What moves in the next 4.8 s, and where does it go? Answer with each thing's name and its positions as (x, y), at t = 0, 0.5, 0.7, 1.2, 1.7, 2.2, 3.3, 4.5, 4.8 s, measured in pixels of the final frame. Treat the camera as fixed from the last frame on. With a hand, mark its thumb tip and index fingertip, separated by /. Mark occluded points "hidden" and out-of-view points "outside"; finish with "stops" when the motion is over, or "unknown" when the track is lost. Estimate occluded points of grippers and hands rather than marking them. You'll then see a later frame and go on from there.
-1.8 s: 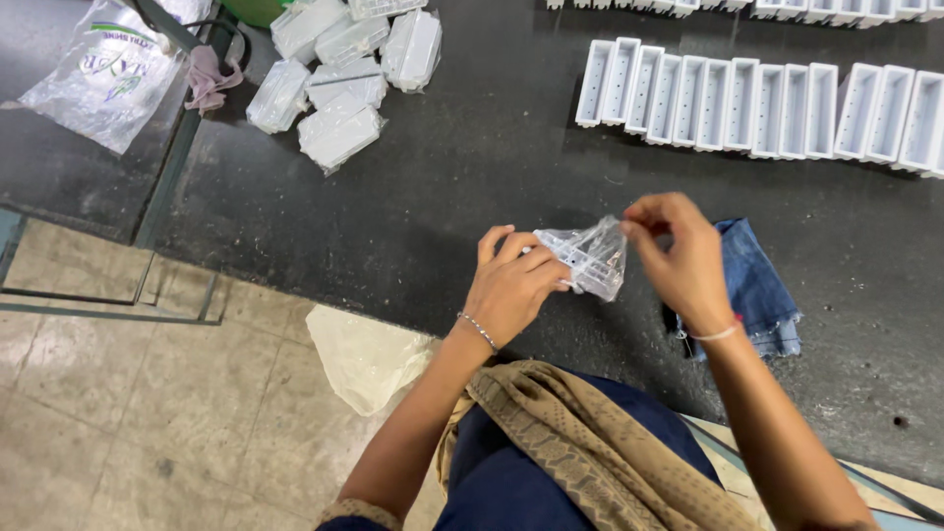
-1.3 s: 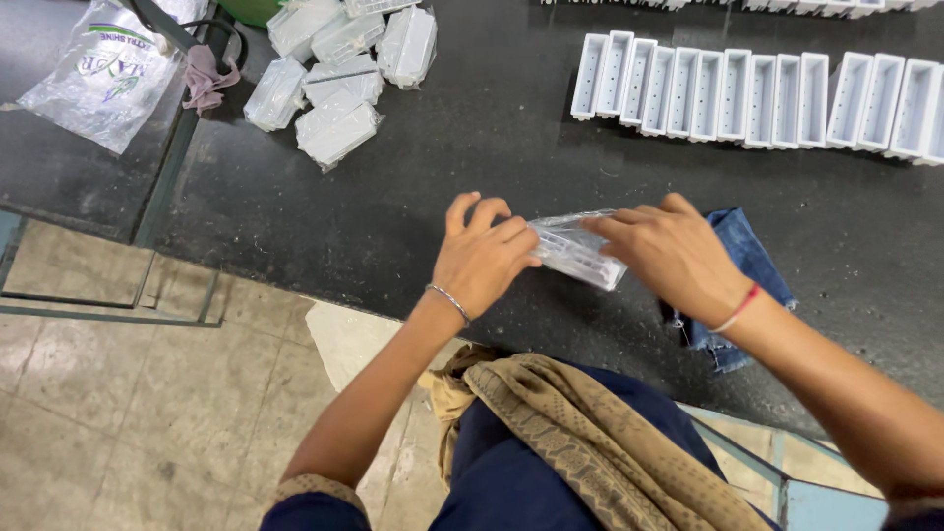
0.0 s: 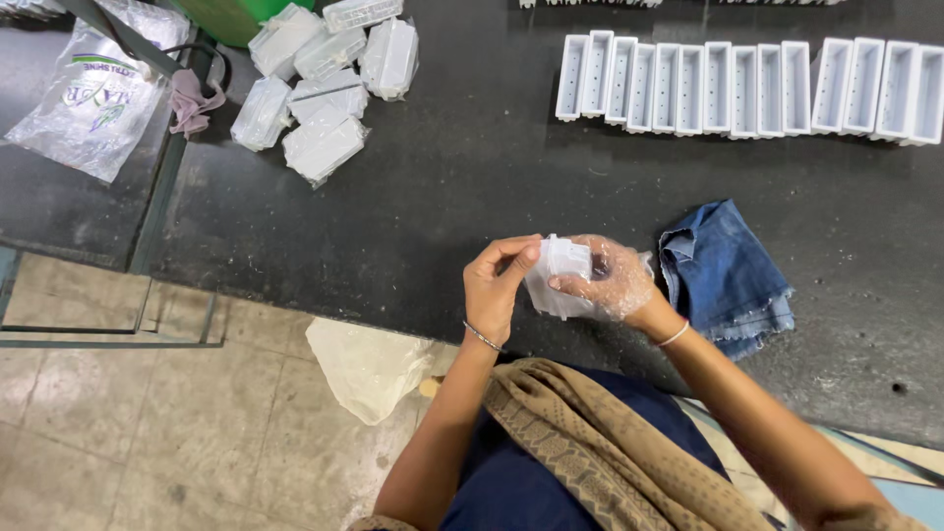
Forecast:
clear plastic wrapper: (590, 277) (604, 287) (605, 291) (507, 304) stops
white rectangular plastic casing: (558, 280) (566, 288) (565, 290) (593, 260) (601, 248) (502, 227) (521, 208) (666, 157) (667, 159)
white rectangular plastic casing: (572, 268) (597, 284) (596, 285) (603, 280) (612, 267) (613, 232) (538, 198) (692, 154) (697, 159)
left hand: (532, 251)/(533, 245) (526, 243)/(524, 231) (555, 246)/(552, 251) (468, 234)/(473, 242) (534, 257)/(526, 234) (482, 228)/(512, 240) (507, 217)/(523, 225) (502, 224)/(514, 219) (457, 198)/(470, 193)
right hand: (555, 286)/(559, 252) (581, 290)/(584, 260) (577, 294)/(584, 259) (622, 266)/(618, 249) (629, 249)/(621, 233) (626, 222)/(641, 208) (545, 218)/(553, 203) (651, 183)/(693, 162) (556, 204)/(586, 159)

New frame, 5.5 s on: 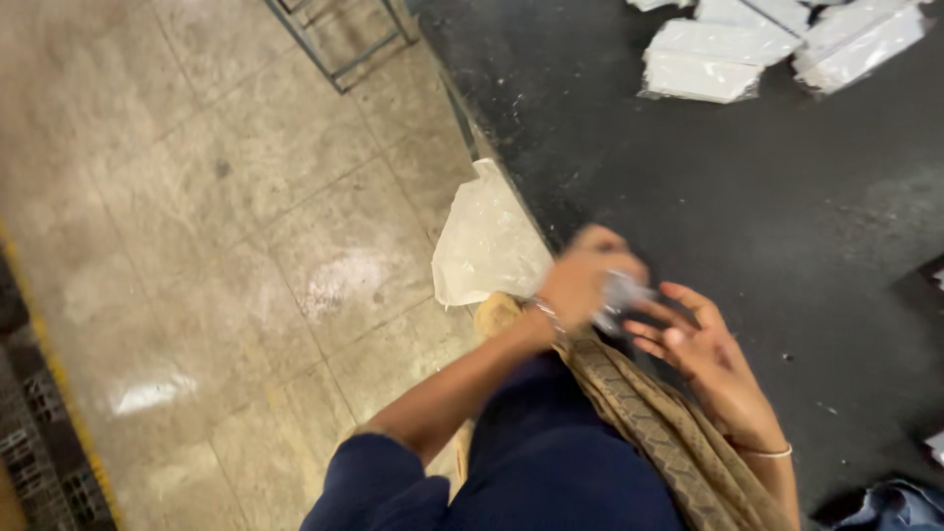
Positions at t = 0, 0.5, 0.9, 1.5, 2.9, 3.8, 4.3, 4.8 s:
clear plastic wrapper: (705, 62) (705, 62) (705, 62) (705, 62) (760, 327) (786, 397) (799, 407) (814, 414)
white rectangular plastic casing: (708, 44) (708, 44) (708, 44) (708, 44) (777, 325) (796, 400) (807, 408) (821, 415)
white rectangular plastic casing: (702, 78) (702, 78) (702, 78) (702, 78) (744, 332) hidden hidden hidden
left hand: (608, 285)/(629, 276) (499, 208)/(501, 198) (587, 234)/(595, 229) (590, 240)/(597, 234) (486, 150)/(477, 125) (756, 365)/(788, 349) (793, 415)/(831, 350) (816, 398)/(879, 360)
right hand: (680, 329)/(674, 295) (670, 313)/(665, 302) (661, 332)/(655, 325) (641, 337)/(642, 338) (726, 368)/(811, 335) (797, 416)/(813, 404) (826, 418)/(833, 409) (831, 430)/(841, 431)

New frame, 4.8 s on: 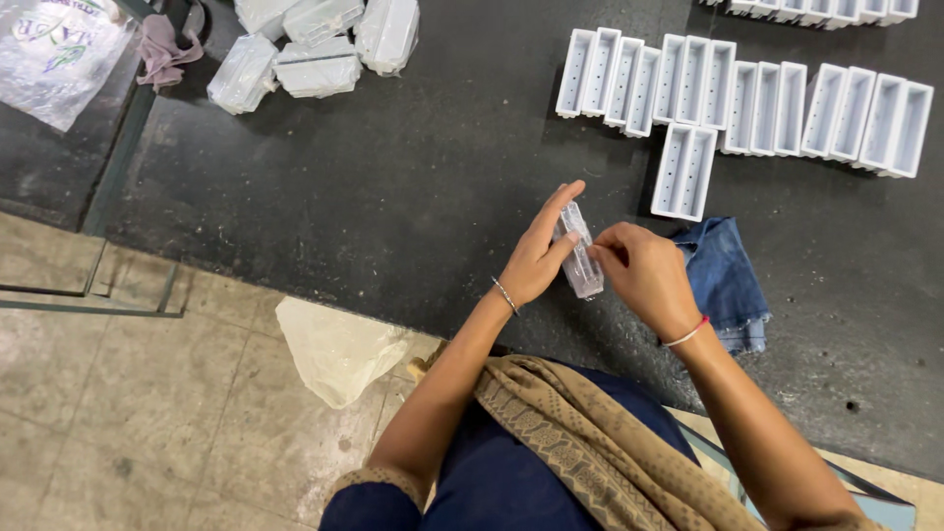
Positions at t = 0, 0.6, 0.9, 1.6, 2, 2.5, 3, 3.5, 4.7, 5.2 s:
clear plastic wrapper: (578, 251) (603, 234) (615, 226) (618, 225) (621, 225) (612, 223) stops
white rectangular plastic casing: (578, 248) (603, 229) (615, 223) (618, 223) (621, 224) (612, 222) stops
left hand: (576, 239)/(577, 185) (604, 260)/(599, 218) (608, 255)/(610, 224) (611, 246)/(609, 237) (616, 250)/(611, 242) (610, 253)/(607, 247) (608, 253)/(606, 248) (612, 252)/(611, 244) (605, 245)/(603, 237) (607, 243)/(604, 238)
right hand: (593, 251)/(602, 246) (624, 236)/(620, 254) (642, 239)/(634, 252) (649, 242)/(651, 236) (629, 248)/(630, 236) (618, 252)/(627, 248) (625, 249)/(630, 242) (623, 258)/(625, 245) (626, 244)/(623, 237) (619, 247)/(624, 237)

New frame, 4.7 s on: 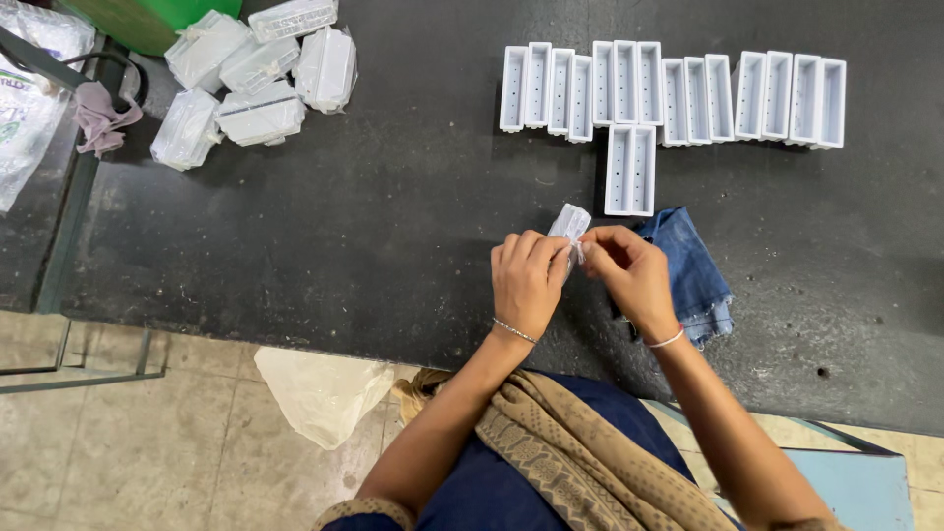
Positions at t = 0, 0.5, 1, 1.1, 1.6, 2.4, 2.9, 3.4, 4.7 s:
clear plastic wrapper: (569, 230) (569, 228) (567, 232) (569, 235) (546, 238) (546, 242) (541, 238) (531, 235) (505, 225)
white rectangular plastic casing: (569, 227) (570, 226) (567, 233) (569, 235) (544, 240) (545, 240) (540, 243) (517, 263) (695, 187)
white rectangular plastic casing: hidden hidden hidden hidden (548, 251) (549, 255) (543, 253) hidden (478, 250)
left hand: (567, 251)/(564, 243) (569, 249)/(565, 244) (558, 245)/(556, 239) (558, 245)/(556, 240) (508, 223)/(503, 222) (519, 219)/(525, 215) (507, 241)/(510, 239) (461, 248)/(464, 219) (448, 235)/(452, 223)
right hand: (588, 246)/(585, 239) (581, 251)/(584, 240) (588, 243)/(585, 232) (585, 246)/(585, 230) (595, 238)/(597, 231) (587, 253)/(579, 241) (582, 237)/(568, 199) (528, 264)/(514, 248) (695, 194)/(723, 198)

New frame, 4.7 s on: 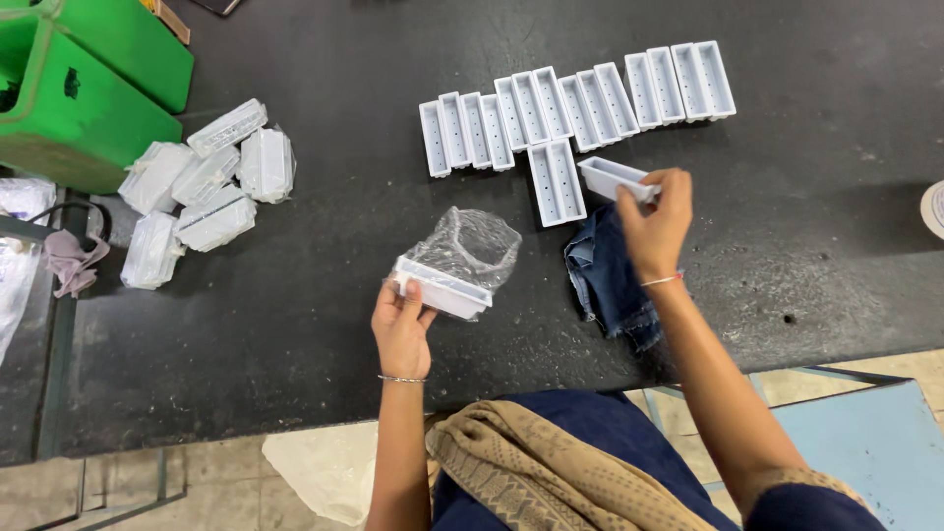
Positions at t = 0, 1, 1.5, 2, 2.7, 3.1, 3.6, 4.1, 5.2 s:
clear plastic wrapper: (462, 260) (504, 277) (509, 293) (405, 332) (410, 320) (401, 329) hidden hidden hidden
white rectangular plastic casing: (618, 180) (583, 155) stops
white rectangular plastic casing: (443, 289) (482, 289) (491, 300) (637, 180) hidden hidden hidden hidden hidden
wrapped pack of white casings: (227, 127) (227, 127) (227, 127) (227, 127) (227, 127) (227, 127) (227, 127) (227, 127) (253, 126)
left hand: (409, 283)/(413, 271) (450, 277)/(458, 261) (441, 279)/(449, 275) (349, 293)/(348, 293) (356, 335)/(367, 320) (388, 350)/(370, 335) (309, 449)/(300, 448) (363, 349)/(371, 344) (161, 310)/(149, 309)
right hand: (624, 186)/(648, 183) (503, 282)/(492, 257) (498, 307)/(501, 273) (616, 173)/(637, 150) (545, 178)/(549, 159) (403, 325)/(400, 314) (386, 365)/(378, 360) (427, 364)/(422, 368) (228, 167)/(225, 127)

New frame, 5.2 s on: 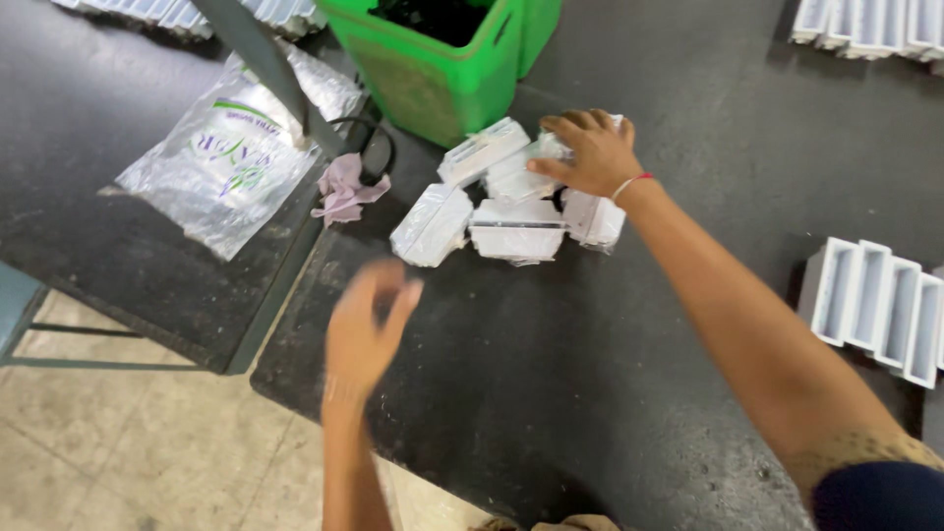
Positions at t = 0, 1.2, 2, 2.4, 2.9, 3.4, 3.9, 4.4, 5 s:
wrapped pack of white casings: (431, 224) (502, 330) (505, 349) stops
wrapped pack of white casings: (484, 152) (569, 264) (575, 271) stops
wrapped pack of white casings: (518, 177) (603, 297) (612, 306) stops
wrapped pack of white casings: (572, 139) (658, 250) (660, 240) stops
wrapped pack of white casings: (593, 217) (664, 320) (652, 449) (375, 514) outside (582, 423) (705, 464) (721, 485) (707, 475)
wrapped pack of white casings: (516, 230) (587, 356) (588, 384) stops
left hand: (408, 304)/(391, 292) (505, 305)/(486, 273) (576, 530)/(553, 510) (383, 517)/(382, 505) outside (556, 428)/(562, 407) (665, 452)/(649, 397) (677, 459)/(680, 443) (666, 441)/(662, 430)
right hand: (530, 173)/(544, 124) (657, 358)/(684, 276) (672, 475)/(668, 405) outside (659, 512)/(637, 471) (650, 530)/(635, 459) (723, 487)/(732, 455) (723, 486)/(737, 452) (694, 473)/(695, 449)

